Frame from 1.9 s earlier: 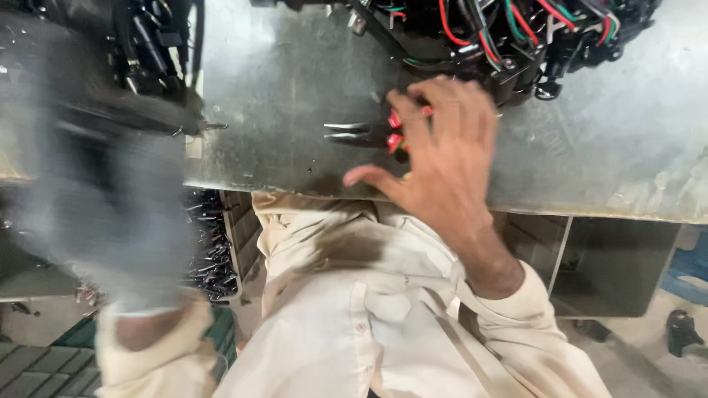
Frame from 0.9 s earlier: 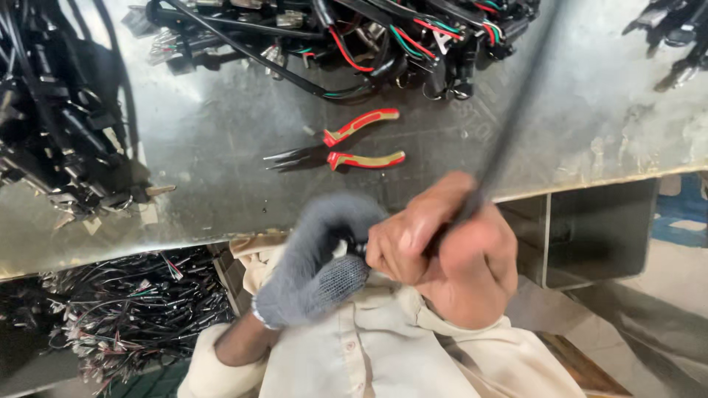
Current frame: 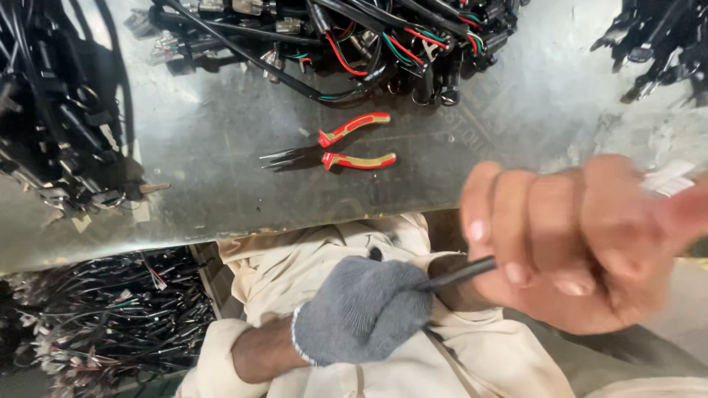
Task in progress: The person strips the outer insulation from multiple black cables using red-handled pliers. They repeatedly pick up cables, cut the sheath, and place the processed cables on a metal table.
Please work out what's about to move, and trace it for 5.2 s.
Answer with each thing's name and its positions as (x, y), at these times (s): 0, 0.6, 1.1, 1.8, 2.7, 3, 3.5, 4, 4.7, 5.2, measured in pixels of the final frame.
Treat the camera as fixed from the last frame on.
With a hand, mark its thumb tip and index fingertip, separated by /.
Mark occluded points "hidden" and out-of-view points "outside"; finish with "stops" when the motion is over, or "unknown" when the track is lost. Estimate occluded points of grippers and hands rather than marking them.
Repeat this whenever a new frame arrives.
red-handled long-nose pliers: (335, 148) (335, 148) (335, 148) (335, 148) (335, 148) (335, 148) (350, 150) (348, 191) (343, 193) (362, 197)
black cable with ignition switch: (465, 272) (231, 162) (204, 240) (204, 178) (271, 182) (283, 94) (319, 99) (392, 116) (418, 129) (420, 110)
left hand: (419, 313)/(422, 293) (296, 204)/(300, 176) (335, 212)/(301, 162) (349, 212)/(332, 168) (324, 224)/(333, 212) (327, 197)/(325, 155) (291, 198)/(293, 167) (300, 238)/(300, 188) (342, 229)/(300, 166) (305, 231)/(308, 180)
right hand: (658, 211)/(549, 277) (315, 228)/(343, 149) (364, 213)/(360, 172) (370, 204)/(353, 178) (341, 236)/(319, 231) (361, 197)/(349, 180) (342, 171)/(365, 130) (320, 191)/(338, 170) (322, 200)/(322, 178) (352, 197)/(357, 185)

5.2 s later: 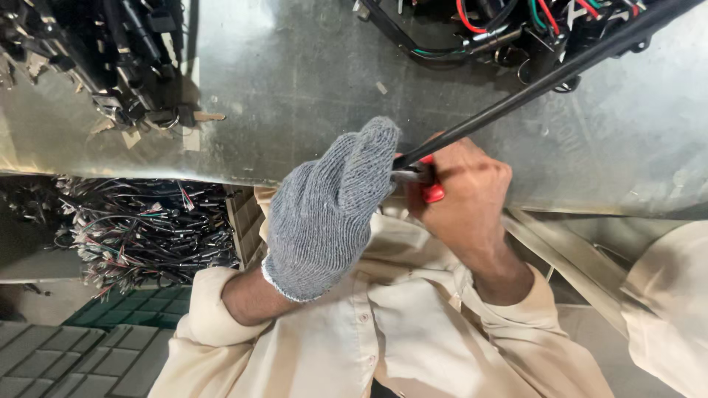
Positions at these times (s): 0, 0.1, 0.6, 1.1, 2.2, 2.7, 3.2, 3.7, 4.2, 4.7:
red-handled long-nose pliers: (428, 177) (425, 177) (420, 179) hidden (434, 121) (454, 116) stops
black cable with ignition switch: (531, 92) (529, 94) (506, 89) (559, 132) hidden hidden hidden hidden hidden hidden
black cable with ignition switch: hidden hidden hidden hidden hidden outside outside (469, 243) (337, 139) (533, 271)
left hand: (355, 198)/(375, 145) (354, 194)/(375, 141) (398, 211)/(385, 117) (407, 247)/(421, 166) (315, 163)/(268, 84) (327, 109)/(284, 33) (478, 192)/(475, 105) (449, 184)/(477, 147) (392, 180)/(390, 173) (512, 293)/(502, 237)
right hand: (411, 171)/(422, 161) (407, 172)/(418, 161) (389, 172)/(414, 156) (372, 181)/(406, 169) (392, 144)/(433, 103) outside outside/(680, 44) (478, 259)/(450, 245) (442, 188)/(452, 161) outside

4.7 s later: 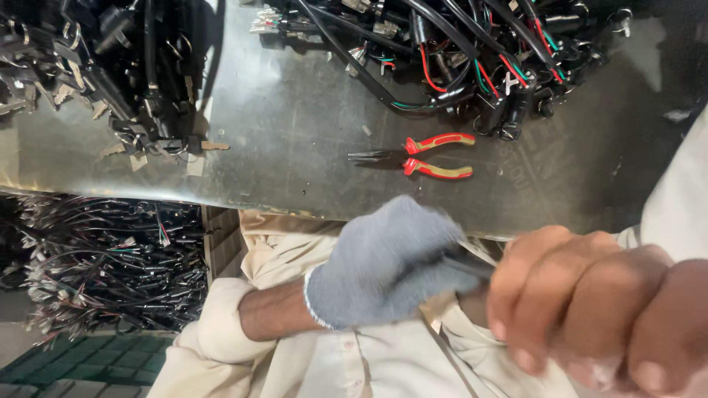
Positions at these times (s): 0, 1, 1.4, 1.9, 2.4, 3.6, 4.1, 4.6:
red-handled long-nose pliers: (417, 157) (417, 157) (417, 157) (417, 157) (417, 157) (437, 194) (424, 196) (422, 209)
black cable with ignition switch: (481, 271) (251, 187) (257, 158) (259, 160) (285, 293) (480, 105) (490, 142) (462, 129)
left hand: (468, 294)/(458, 247) (386, 208)/(360, 144) (384, 214)/(376, 152) (396, 237)/(409, 181) (392, 283)/(406, 252) (393, 198)/(412, 172) (404, 228)/(408, 153) (372, 217)/(388, 165)
right hand: (665, 362)/(646, 362) (406, 201)/(406, 165) (402, 209)/(397, 181) (397, 226)/(388, 212) (389, 277)/(368, 237) (418, 189)/(423, 162) (391, 189)/(411, 179) (399, 203)/(416, 185)

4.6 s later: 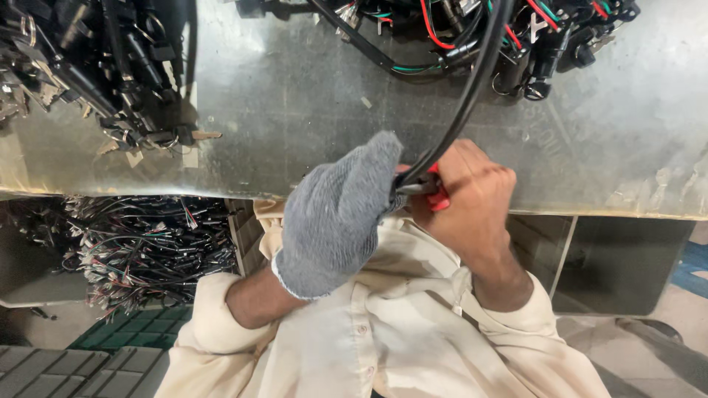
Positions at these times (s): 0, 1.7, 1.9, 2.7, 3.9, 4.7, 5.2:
red-handled long-nose pliers: (434, 186) (423, 127) stops
black cable with ignition switch: hidden outside (586, 78) (330, 164) (269, 119) (251, 121) (244, 98)
left hand: (378, 198)/(387, 141) (429, 158)/(417, 94) (475, 179)/(466, 113) (360, 186)/(370, 147) (405, 182)/(400, 148) (411, 202)/(397, 130) (407, 224)/(419, 169)
right hand: (409, 179)/(426, 158) outside (599, 131)/(551, 121) (362, 197)/(383, 197) (412, 193)/(405, 160) (424, 190)/(413, 162) (401, 190)/(387, 166)

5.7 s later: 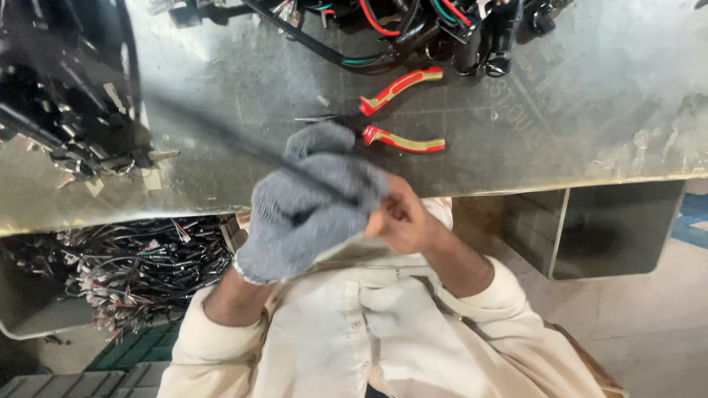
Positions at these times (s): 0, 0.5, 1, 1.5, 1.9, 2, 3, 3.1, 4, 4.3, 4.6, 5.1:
red-handled long-nose pliers: (376, 121) (380, 118) (400, 158) (392, 168) (401, 182) (405, 188) (394, 175) (388, 159) (411, 111) stops
black cable with ignition switch: (249, 147) (284, 82) (466, 103) (440, 100) (429, 102) (441, 100) (454, 130) (437, 85) hidden hidden hidden hidden
black cable with ignition switch: hidden hidden hidden hidden hidden hidden hidden hidden outside (419, 70) (447, 122) (295, 216)
left hand: (367, 220)/(371, 201) (293, 171)/(292, 126) (336, 207)/(348, 155) (362, 233)/(327, 147) (353, 208)/(342, 154) (338, 201)/(341, 154) (373, 203)/(365, 122) (341, 174)/(325, 109) (383, 168)/(370, 94) (402, 193)/(402, 143) (346, 173)/(364, 145) (211, 212)/(246, 195)
right hand: (368, 212)/(357, 162) (355, 161)/(381, 96) (369, 168)/(383, 137) (354, 166)/(369, 152) (374, 175)/(391, 161) (385, 189)/(397, 169) (358, 177)/(367, 150) (373, 153)/(388, 126) outside (433, 144)/(422, 135) (432, 194)/(400, 220) (329, 245)/(331, 216)

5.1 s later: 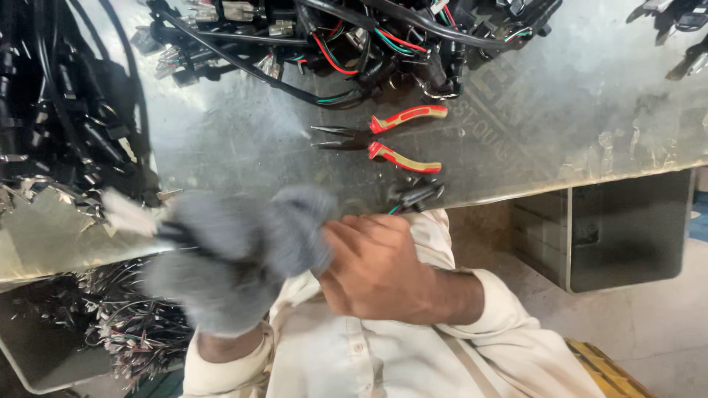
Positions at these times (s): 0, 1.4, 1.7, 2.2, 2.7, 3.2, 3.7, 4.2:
black cable with ignition switch: (282, 238) (248, 194) (198, 183) (217, 164) (196, 196) (248, 152) (217, 196) (290, 224)
left hand: (204, 237)/(234, 220) (333, 196)/(322, 165) (347, 204)/(291, 140) (361, 208)/(324, 146) (360, 212)/(345, 189) (346, 201)/(304, 144) (353, 233)/(356, 184) (353, 241)/(358, 224)
right hand: (320, 264)/(318, 236) (363, 202)/(369, 158) (368, 190)/(359, 159) (375, 192)/(363, 168) (361, 205)/(357, 175) (362, 199)/(358, 171) (357, 210)/(343, 185) (362, 247)/(336, 222)

